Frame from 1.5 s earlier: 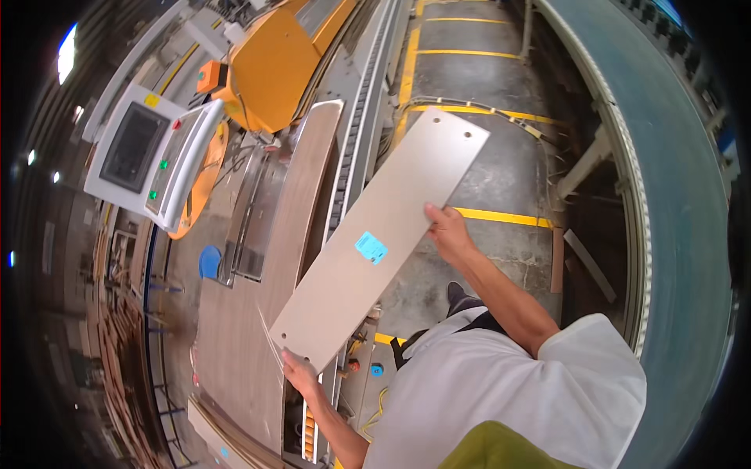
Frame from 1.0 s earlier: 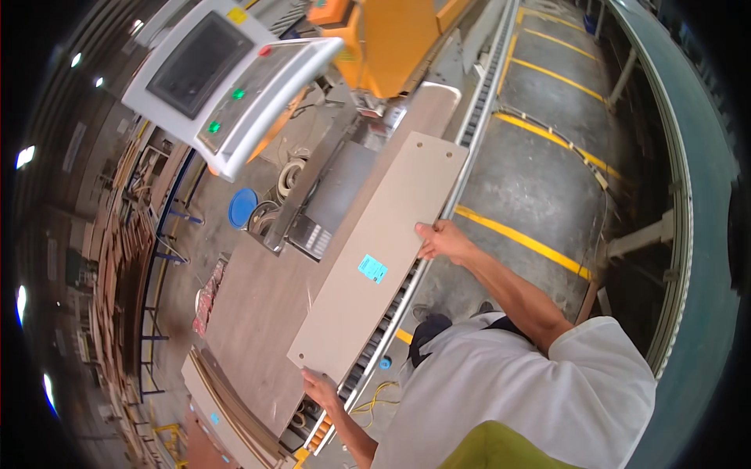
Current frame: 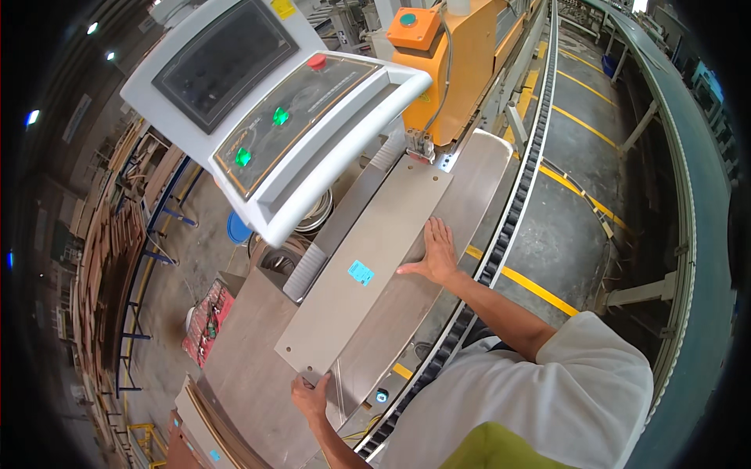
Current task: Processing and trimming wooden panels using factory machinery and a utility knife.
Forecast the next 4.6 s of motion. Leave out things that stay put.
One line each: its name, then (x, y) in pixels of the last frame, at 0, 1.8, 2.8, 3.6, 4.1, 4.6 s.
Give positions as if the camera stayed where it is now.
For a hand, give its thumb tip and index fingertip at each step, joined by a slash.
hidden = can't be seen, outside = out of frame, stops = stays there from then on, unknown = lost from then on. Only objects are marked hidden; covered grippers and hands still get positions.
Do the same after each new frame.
wide beige panel with corner holes and blue label: (365, 265) (443, 157) hidden hidden hidden hidden
left hand: (327, 379)/(310, 384) (418, 227)/(402, 234) (501, 385)/(500, 369) (461, 393)/(451, 380) (531, 386)/(524, 375) (535, 396)/(528, 386)
right hand: (400, 272)/(431, 220) (494, 159)/(512, 143) (496, 433)/(507, 433) (513, 463)/(518, 465) (522, 454)/(520, 459) outside

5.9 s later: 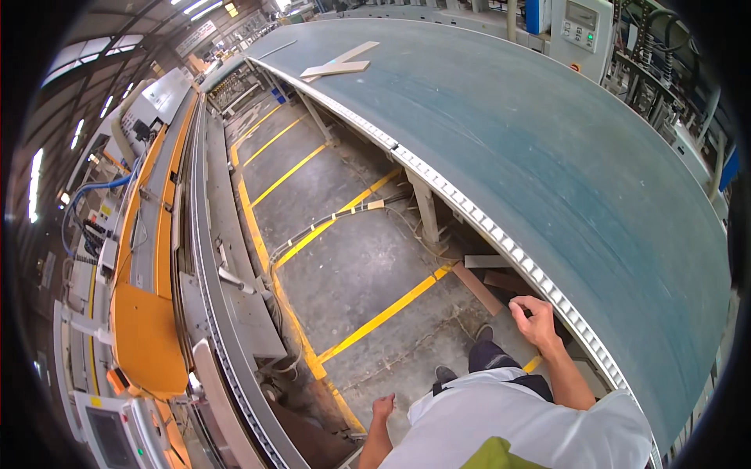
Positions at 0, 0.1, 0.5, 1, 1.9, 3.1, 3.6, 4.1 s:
short beige rectangular panel: (336, 69) (336, 69) (336, 69) (336, 69) (383, 79) (391, 39) (306, 260) (254, 442)
left hand: (394, 392)/(393, 399) (396, 384)/(396, 391) (387, 267)/(391, 276) (392, 146)/(398, 152) (388, 112)/(387, 94) (417, 71)/(397, 39) (298, 265)/(310, 231) (269, 434)/(280, 434)
right hand: (515, 306)/(515, 303) (514, 288)/(515, 286) (506, 265)/(518, 239) (483, 246)/(500, 224) (462, 242)/(484, 213) (462, 194)/(485, 164) (473, 276)/(471, 258) (342, 394)/(359, 382)

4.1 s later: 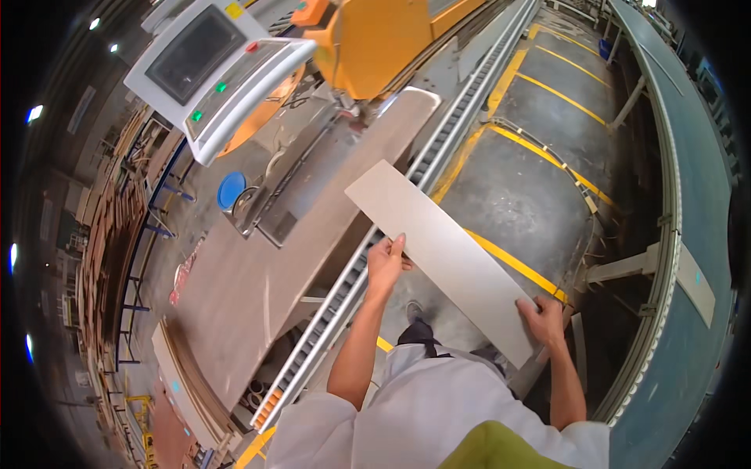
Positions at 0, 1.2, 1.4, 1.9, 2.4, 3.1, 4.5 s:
short beige rectangular panel: (446, 254) (439, 78) (451, 66) (482, 69) (530, 2) stops
long beige panel with end holes and blue label: (695, 285) (695, 285) (695, 285) (695, 285) (695, 285) outside outside
left hand: (404, 237)/(406, 247) (406, 141)/(382, 136) (414, 129)/(390, 124) (418, 113)/(401, 110) (442, 95)/(433, 88) (568, 339)/(574, 326) outside
right hand: (520, 303)/(531, 309) (485, 140)/(498, 154) (492, 130)/(503, 143) (495, 110)/(508, 124) (581, 236)/(593, 252) outside outside

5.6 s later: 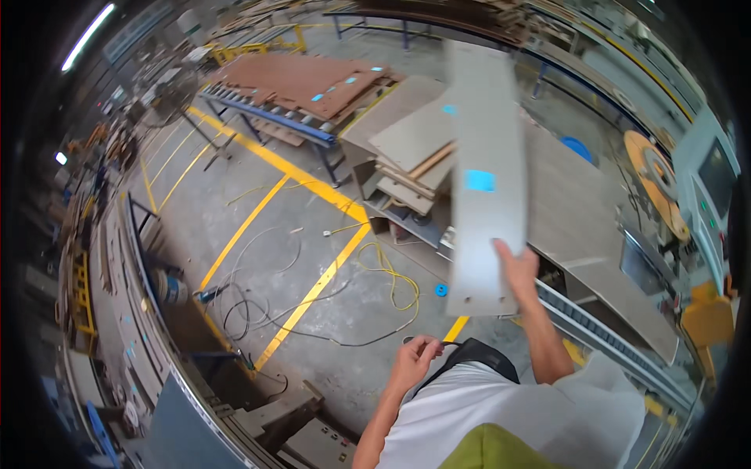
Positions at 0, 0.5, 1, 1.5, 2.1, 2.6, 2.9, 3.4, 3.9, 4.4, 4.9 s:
long beige panel with end holes and blue label: (488, 176) (531, 187) hidden hidden hidden hidden hidden hidden (523, 194) stops
long notched beige panel with blue label: hidden hidden hidden hidden hidden hidden hidden hidden hidden outside (529, 453)
left hand: (433, 342)/(436, 344) (350, 374)/(352, 377) (345, 468)/(349, 466) outside outside outside outside outside outside (602, 408)/(601, 415) (537, 346)/(539, 348)
right hand: (495, 241)/(504, 244) (537, 210)/(543, 219) (326, 220)/(338, 202) outside outside outside outside outside outside outside outside

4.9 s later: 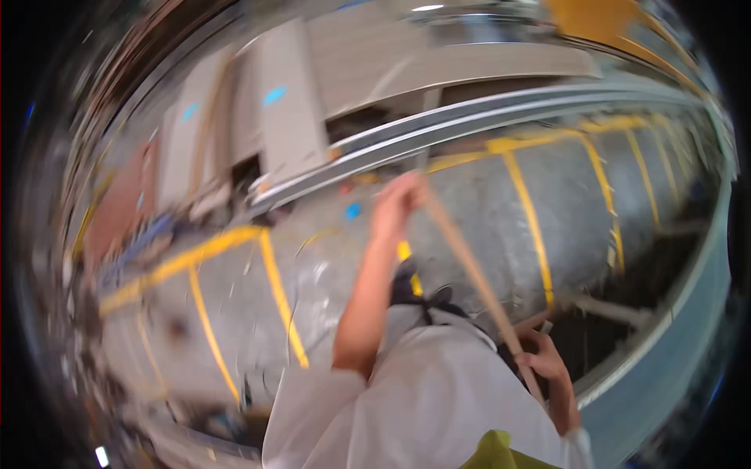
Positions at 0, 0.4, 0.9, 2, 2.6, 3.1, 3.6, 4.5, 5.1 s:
long notched beige panel with blue label: (481, 287) (551, 340) (416, 289) (192, 312) (263, 333) (249, 315) (255, 311) (302, 367) (259, 383)
left hand: (407, 182)/(415, 180) (378, 208)/(386, 187) (388, 267)/(410, 255) (238, 326)/(245, 330) (295, 342)/(302, 351) (290, 337)/(286, 331) (290, 309)/(287, 305) (323, 353)/(351, 355) (286, 381)/(311, 379)
right hand: (515, 362)/(512, 340) (499, 348)/(515, 323) (455, 311)/(482, 271) (330, 249)/(341, 239) (366, 290)/(394, 277) (326, 261)/(343, 258) (382, 242)/(398, 246) (327, 202)/(335, 201) (327, 246)/(344, 238)

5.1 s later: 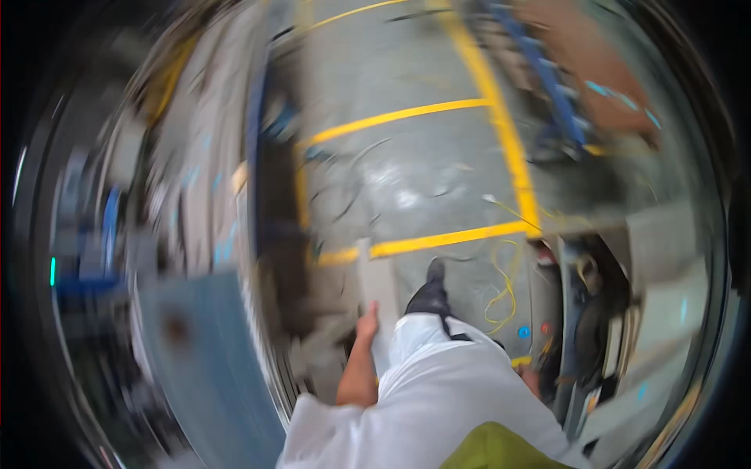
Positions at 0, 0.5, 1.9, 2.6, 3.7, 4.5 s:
long notched beige panel with blue label: (383, 311) (429, 214) (547, 210) (537, 277) outside outside
left hand: (372, 300)/(369, 315) (441, 198)/(418, 200) (552, 223)/(549, 204) (551, 285)/(554, 268) outside outside
right hand: (514, 365)/(514, 376) (493, 372)/(482, 378) (538, 281)/(540, 290) (530, 326)/(520, 357) (417, 428)/(408, 425) outside

